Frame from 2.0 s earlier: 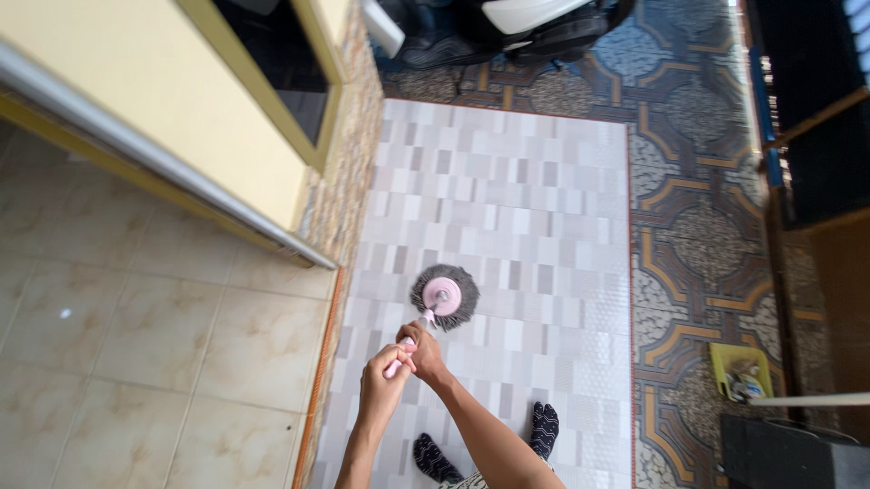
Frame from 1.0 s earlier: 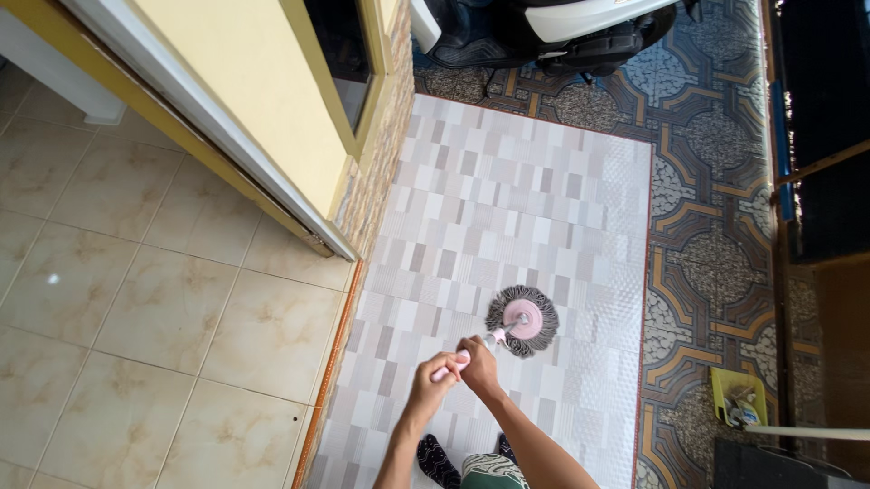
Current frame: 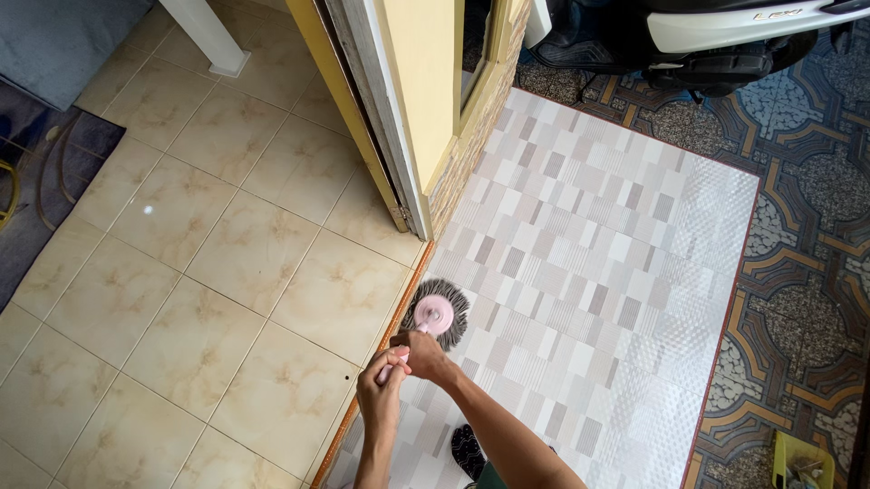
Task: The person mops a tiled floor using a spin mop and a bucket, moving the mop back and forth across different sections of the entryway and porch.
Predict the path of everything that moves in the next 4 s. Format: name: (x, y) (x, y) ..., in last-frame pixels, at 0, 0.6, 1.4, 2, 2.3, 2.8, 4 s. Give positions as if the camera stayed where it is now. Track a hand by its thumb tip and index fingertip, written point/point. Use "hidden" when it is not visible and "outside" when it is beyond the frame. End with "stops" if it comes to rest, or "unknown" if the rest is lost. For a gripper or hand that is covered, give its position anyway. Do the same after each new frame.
pink spin mop with grey strands: (430, 322) (449, 308) (704, 419) (546, 358) (620, 399) (729, 460) (790, 378)
left hand: (400, 369)/(405, 373) (415, 403)/(421, 407) (659, 466)/(663, 473) (569, 422)/(565, 426) (615, 461)/(615, 465) outside/(677, 484) (758, 431)/(761, 438)
right hand: (394, 361)/(396, 355) (413, 372)/(417, 365) (631, 439)/(639, 430) (513, 384)/(515, 379) (565, 412)/(566, 408) (639, 451)/(647, 448) (707, 390)/(710, 387)

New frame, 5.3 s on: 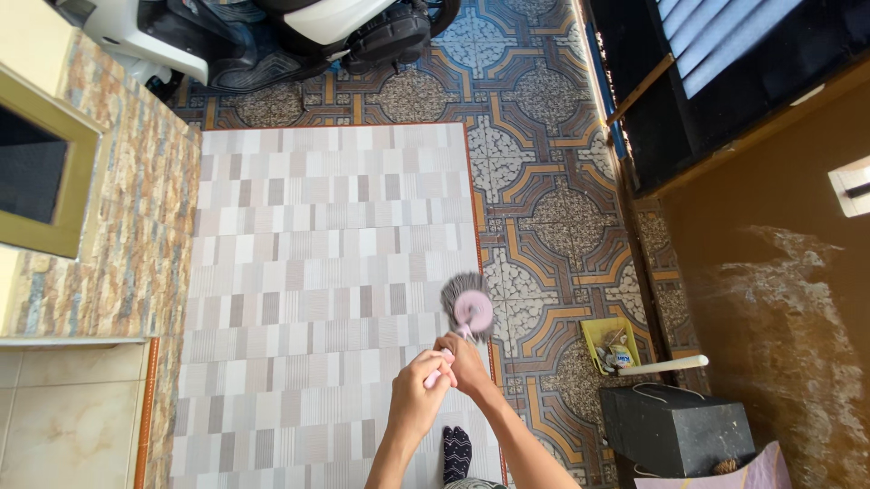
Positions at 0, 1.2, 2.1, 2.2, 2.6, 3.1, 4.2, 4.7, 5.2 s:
pink spin mop with grey strands: (468, 322) (271, 463) outside outside outside outside outside outside outside
left hand: (443, 373)/(446, 379) outside outside outside outside outside outside outside outside
right hand: (437, 360)/(438, 354) outside outside outside outside outside outside outside outside

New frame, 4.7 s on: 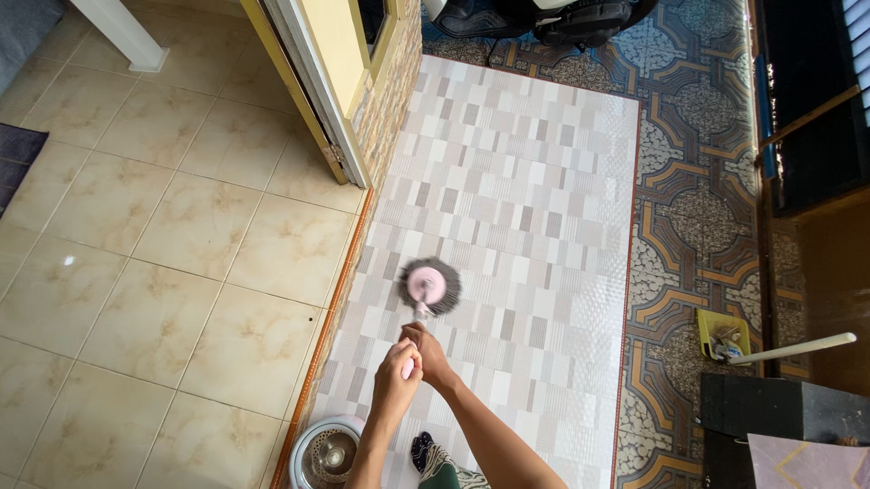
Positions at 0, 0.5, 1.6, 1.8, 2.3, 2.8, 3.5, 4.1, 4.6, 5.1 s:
pink spin mop with grey strands: (424, 297) (474, 292) (677, 341) (685, 318) (630, 332) (479, 341) (531, 383) (357, 370) (482, 437) (510, 443)
left hand: (417, 367)/(414, 364) (467, 346)/(466, 340) (675, 353)/(676, 350) (672, 356)/(674, 351) (592, 368)/(591, 363) (522, 398)/(521, 395) (494, 444)/(494, 439) (352, 457)/(349, 456) outside outside
right hand: (400, 350)/(402, 342) (451, 333)/(451, 324) (638, 338)/(642, 332) (639, 337)/(643, 332) (567, 351)/(570, 347) (479, 383)/(478, 373) (486, 419)/(485, 410) (343, 423)/(345, 418) (449, 466)/(450, 453) (459, 476)/(462, 468)

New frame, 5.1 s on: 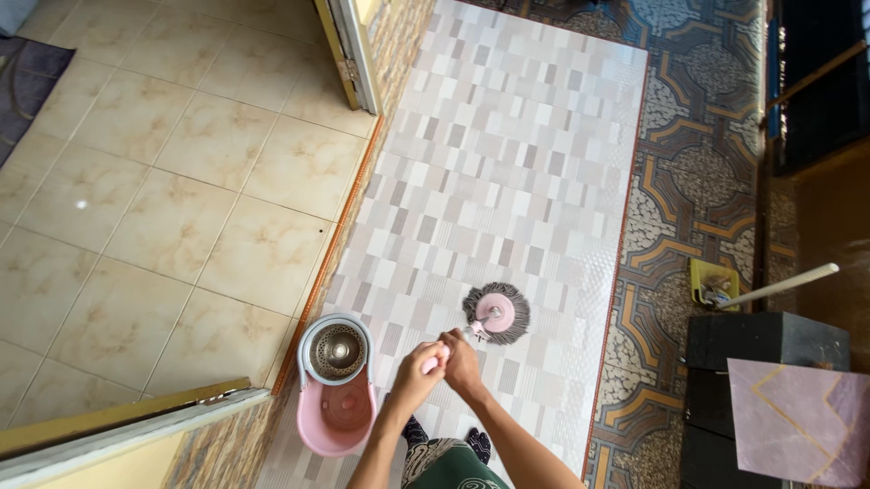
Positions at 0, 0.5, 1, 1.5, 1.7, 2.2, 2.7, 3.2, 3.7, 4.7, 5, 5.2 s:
pink spin mop with grey strands: (484, 321) (366, 304) (534, 349) (597, 340) (542, 308) (490, 270) (638, 295) (574, 282) (504, 239) (508, 217) (498, 200) (556, 192)
left hand: (442, 366)/(442, 357) (382, 368)/(378, 363) (518, 396)/(517, 390) (539, 382)/(543, 376) (492, 364)/(493, 358) (498, 340)/(499, 332) (621, 364)/(626, 359) (531, 332)/(534, 327) (515, 282)/(514, 276) (492, 265)/(493, 258) (528, 233)/(527, 227) (572, 232)/(573, 225)
right hand: (437, 352)/(439, 347) (361, 354)/(359, 347) (499, 379)/(501, 371) (533, 361)/(536, 356) (487, 339)/(488, 334) (472, 315)/(472, 310) (602, 333)/(606, 327) (516, 316)/(519, 310) (485, 273)/(486, 267) (470, 260)/(472, 253) (486, 237)/(488, 235) (538, 230)/(538, 226)

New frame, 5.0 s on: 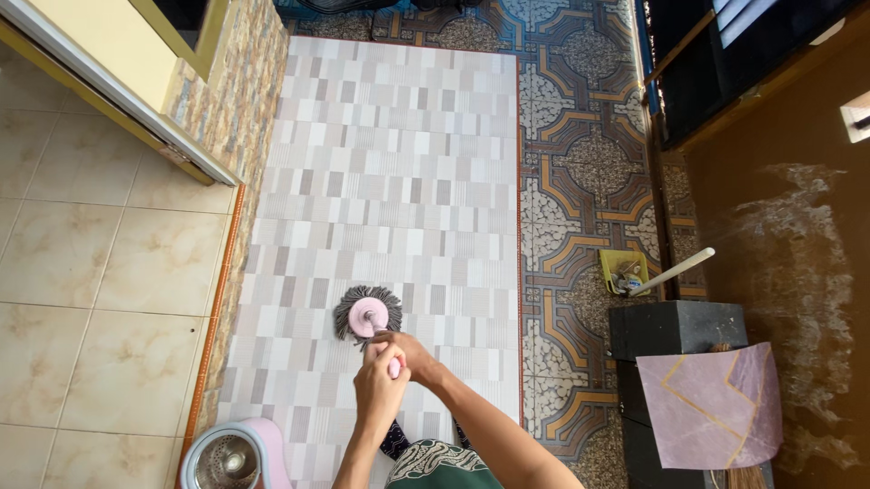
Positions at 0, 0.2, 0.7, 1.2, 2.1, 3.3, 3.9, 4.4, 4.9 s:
pink spin mop with grey strands: (371, 325) (432, 299) (506, 292) (369, 408) outside outside outside outside outside
pink mop bucket with metal spinner: (234, 458) (234, 458) (234, 458) (234, 458) (234, 458) (234, 458) (234, 458) outside outside
left hand: (403, 368)/(399, 363) (452, 351)/(449, 345) (474, 359)/(472, 353) (406, 481)/(398, 480) outside outside outside outside outside
right hand: (374, 360)/(376, 355) (427, 339)/(427, 332) (464, 343)/(464, 333) (387, 461)/(380, 456) outside outside outside (280, 477)/(280, 445) outside

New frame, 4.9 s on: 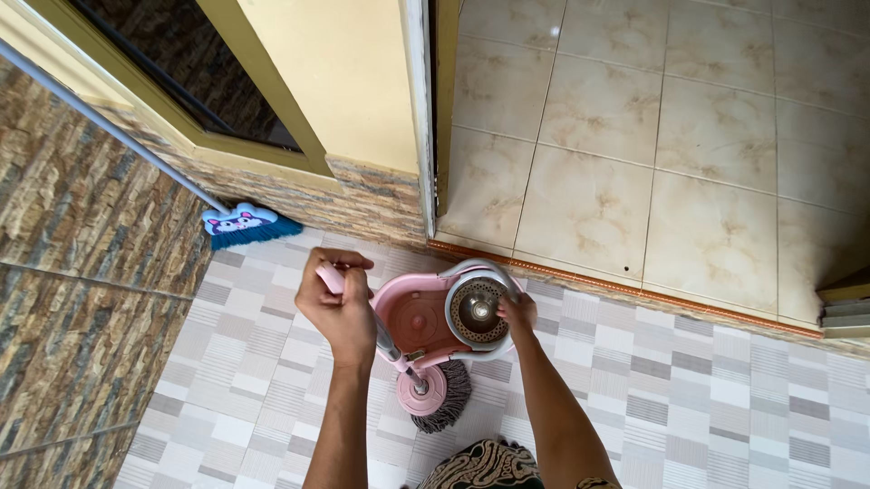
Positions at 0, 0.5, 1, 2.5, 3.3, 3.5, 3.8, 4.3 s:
pink spin mop with grey strands: (404, 368) (408, 384) (417, 382) (438, 381) (494, 445) (500, 442) (397, 430) (255, 445)
pink mop bucket with metal spinner: (444, 318) (469, 312) (512, 269) (506, 178) stops
left hand: (353, 269)/(358, 263) (368, 306)/(375, 303) (380, 307)/(387, 304) (412, 322)/(417, 317) outside outside outside outside
right hand: (500, 293)/(505, 292) (479, 282)/(485, 287) (541, 225)/(539, 229) (497, 277)/(498, 255) (462, 487)/(474, 472) (454, 462)/(459, 450) (351, 463)/(354, 453) (267, 486)/(285, 468)

